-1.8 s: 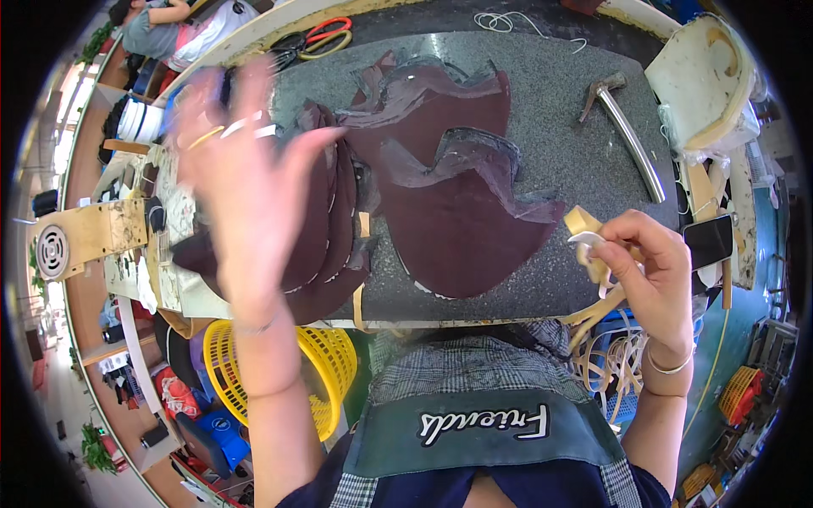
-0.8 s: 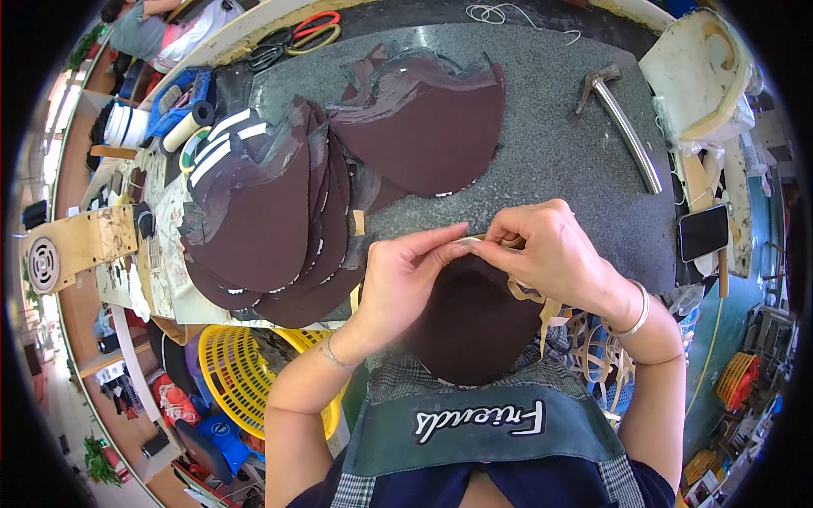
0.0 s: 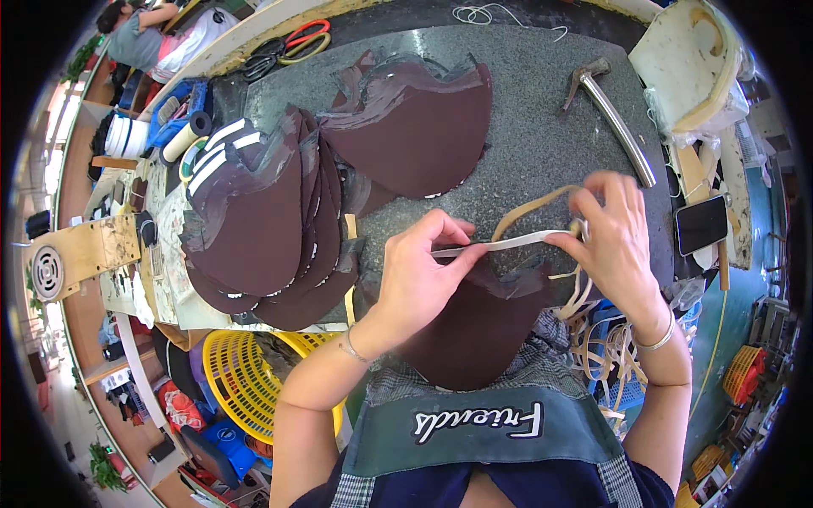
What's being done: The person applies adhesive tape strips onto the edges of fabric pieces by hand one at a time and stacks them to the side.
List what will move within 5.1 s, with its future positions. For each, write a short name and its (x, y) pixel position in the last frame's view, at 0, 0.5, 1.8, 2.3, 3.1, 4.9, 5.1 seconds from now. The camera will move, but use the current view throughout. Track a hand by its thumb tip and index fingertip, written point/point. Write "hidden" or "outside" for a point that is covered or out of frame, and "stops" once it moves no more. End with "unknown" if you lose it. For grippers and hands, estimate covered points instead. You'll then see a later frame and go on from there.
adhesive tape strip with tan backing: (527, 234) (525, 223) (491, 228) (537, 245) (502, 253) (532, 214) (457, 254)
maroon fabric piece: (470, 324) (341, 232) (275, 210) stops
maroon fabric piece: (415, 132) (415, 132) (482, 310) (483, 312) (481, 318) (240, 242) (240, 242)
maroon fabric piece: hidden hidden (395, 131) (395, 131) (395, 131) (472, 310) (464, 314)
left hand: (477, 254)/(461, 242) (275, 184)/(221, 160) (462, 246)/(461, 210) (471, 235)/(464, 228) (483, 241)/(472, 231) (444, 258)/(455, 220) (448, 272)/(449, 226)
right hand: (559, 239)/(582, 212) (547, 290)/(547, 273) (479, 236)/(491, 235) (567, 204)/(571, 176) (528, 277)/(532, 264) (560, 211)/(551, 207) (479, 252)/(480, 252)

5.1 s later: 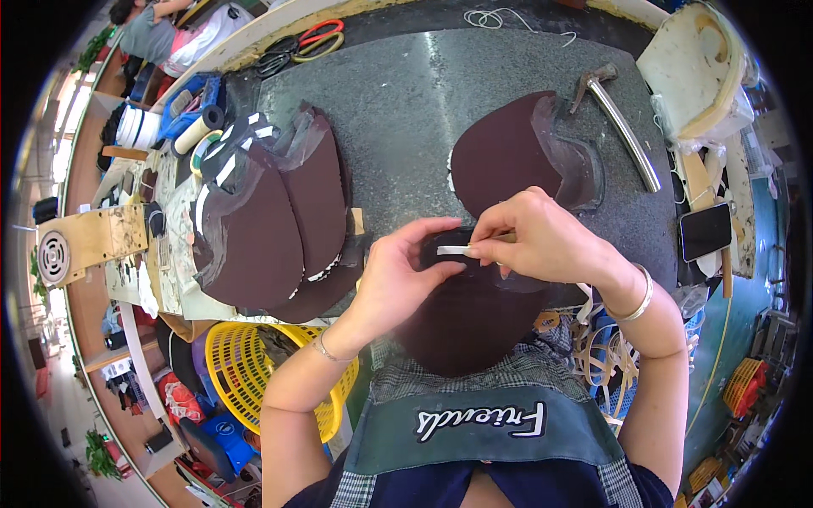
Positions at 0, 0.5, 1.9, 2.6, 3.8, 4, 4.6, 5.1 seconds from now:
adhesive tape strip with tan backing: (462, 251) (508, 234) (583, 271) (631, 348) (558, 276) (569, 274) (614, 350) (501, 266)
maroon fabric piece: (467, 311) (464, 311) (326, 210) stops
maroon fabric piece: (514, 155) (514, 155) (514, 155) (528, 197) (525, 305) (501, 289) (501, 289) (507, 317)
left hand: (454, 270)/(455, 225) (446, 246)/(447, 221) (566, 261)/(571, 252) (572, 164)/(586, 150) (518, 275)/(520, 208) (566, 307)/(569, 260) (536, 305)/(548, 278) (461, 307)/(485, 293)
right hand: (484, 250)/(485, 251) (538, 231)/(551, 244) (613, 281)/(612, 278) (707, 352)/(688, 347) (572, 269)/(569, 266) (602, 274)/(601, 255) (632, 356)/(632, 335) (521, 263)/(524, 254)

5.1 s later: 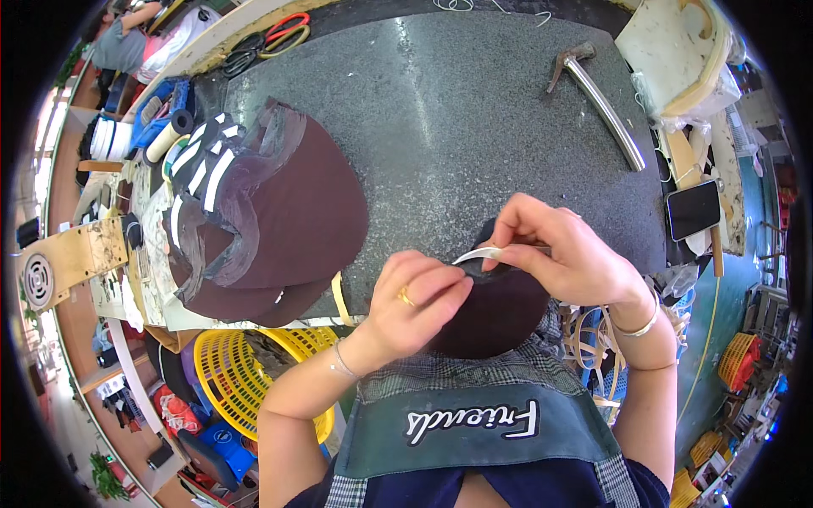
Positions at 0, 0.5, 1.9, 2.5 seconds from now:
adhesive tape strip with tan backing: (480, 255) (515, 224) (498, 236) (385, 387)
maroon fabric piece: (489, 309) (480, 305) (475, 308) (416, 234)
left hand: (441, 299)/(465, 284) (444, 276)/(449, 266) (467, 240)/(445, 239) (361, 379)/(372, 342)
right hand: (501, 251)/(504, 241) (522, 230)/(523, 224) (519, 243)/(538, 237) (551, 271)/(551, 213)

